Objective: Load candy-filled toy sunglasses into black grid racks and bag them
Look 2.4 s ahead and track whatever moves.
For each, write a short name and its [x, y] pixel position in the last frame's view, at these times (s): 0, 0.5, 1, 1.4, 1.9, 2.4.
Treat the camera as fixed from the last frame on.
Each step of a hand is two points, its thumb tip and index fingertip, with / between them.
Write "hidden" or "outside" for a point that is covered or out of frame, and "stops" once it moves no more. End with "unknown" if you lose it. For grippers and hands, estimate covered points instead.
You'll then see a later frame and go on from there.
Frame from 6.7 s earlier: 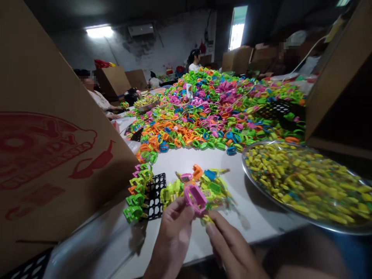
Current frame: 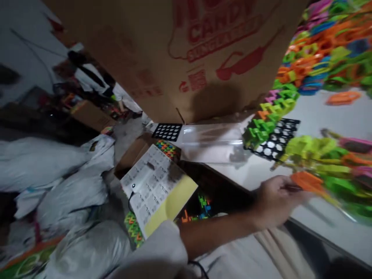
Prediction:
orange toy sunglasses: [308, 183] [280, 177] stops
orange toy sunglasses: [343, 98] [343, 98] [337, 99] outside hidden hidden
yellow candy stick: [337, 205] [289, 201] [294, 199] stops
left hand: [327, 199]/[304, 190] [306, 188]/[298, 188] [363, 102]/[346, 101] outside unknown

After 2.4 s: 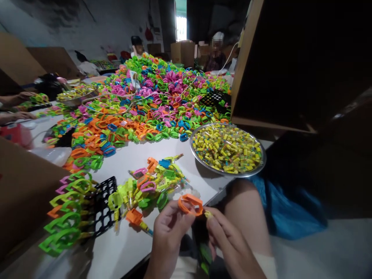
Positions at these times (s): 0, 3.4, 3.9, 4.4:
orange toy sunglasses: [191, 205] hidden hidden [152, 211]
blue toy sunglasses: hidden [120, 140] [146, 203] [166, 227]
yellow candy stick: hidden hidden [173, 242] [185, 248]
left hand: [190, 213]/[189, 210] [118, 137]/[121, 145] [137, 223]/[149, 207] [157, 237]/[166, 236]

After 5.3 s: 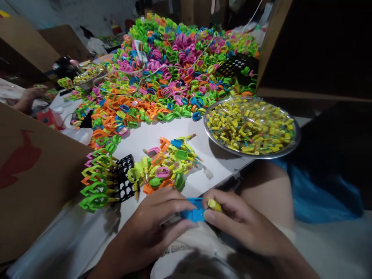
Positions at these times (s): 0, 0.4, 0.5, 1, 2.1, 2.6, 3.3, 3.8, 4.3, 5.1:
blue toy sunglasses: [194, 210] [194, 213] [192, 205] [194, 193] [170, 195] [147, 219] [150, 177] [138, 183] [144, 172] [139, 193]
black grid rack with toy sunglasses: [112, 180] [112, 180] [112, 180] [112, 180] [112, 180] [112, 180] [113, 180] [119, 185] [127, 204] [140, 214]
yellow toy sunglasses: hidden hidden hidden hidden [132, 176] [132, 176] [127, 180] [134, 178] [144, 166] [144, 166]
yellow candy stick: [214, 205] [212, 208] [209, 203] [209, 201] [180, 197] [160, 219] hidden hidden hidden hidden
left hand: [190, 220]/[198, 214] [196, 223]/[195, 232] [193, 216]/[195, 222] [191, 204]/[198, 203] [167, 203]/[175, 202] [91, 199]/[82, 193] [97, 185]/[90, 177] [105, 194]/[98, 187] [110, 220]/[105, 211] [122, 218]/[128, 210]
right hand: [202, 211]/[207, 220] [199, 217]/[208, 224] [199, 211]/[203, 214] [207, 205]/[194, 196] [176, 195]/[176, 204] [150, 222]/[158, 231] [131, 180]/[136, 183] [121, 184]/[125, 185] [129, 181]/[136, 184] [139, 199]/[139, 201]

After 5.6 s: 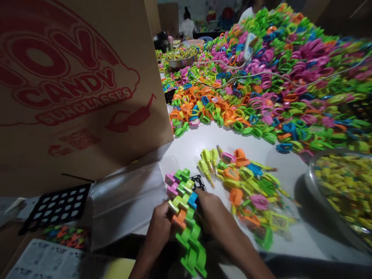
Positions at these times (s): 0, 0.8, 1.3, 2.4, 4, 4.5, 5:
orange toy sunglasses: [235, 197] [235, 197] [235, 197] [232, 232] [217, 222] [205, 225] [207, 224]
blue toy sunglasses: [193, 201] [194, 205] [193, 204] [190, 202] [201, 193] [191, 194] [192, 192]
black grid rack with toy sunglasses: [189, 217] [189, 222] [191, 221] [189, 217] [204, 210] [192, 210] [194, 206]
yellow toy sunglasses: [203, 168] [218, 215] [197, 219] [194, 215] [208, 203] [195, 204] [197, 203]
green toy sunglasses: [264, 237] [264, 237] [264, 237] [264, 237] hidden [274, 267] [226, 247]
left hand: [177, 215]/[181, 215] [182, 235]/[184, 223] [184, 228]/[187, 234] [191, 227]/[185, 238] [196, 223]/[196, 227] [189, 223]/[189, 234] [192, 221]/[187, 230]
right hand: [199, 203]/[194, 204] [201, 219]/[204, 221] [206, 227]/[197, 225] [214, 233]/[213, 231] unknown

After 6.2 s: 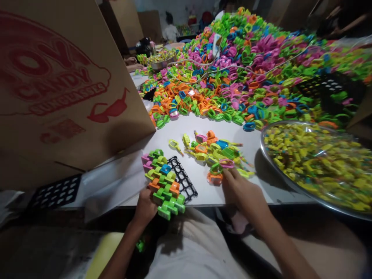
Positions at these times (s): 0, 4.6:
orange toy sunglasses: [214, 178] [181, 167]
green toy sunglasses: [216, 167] [210, 184]
right hand: [233, 182]/[225, 174] [193, 183]/[195, 186]

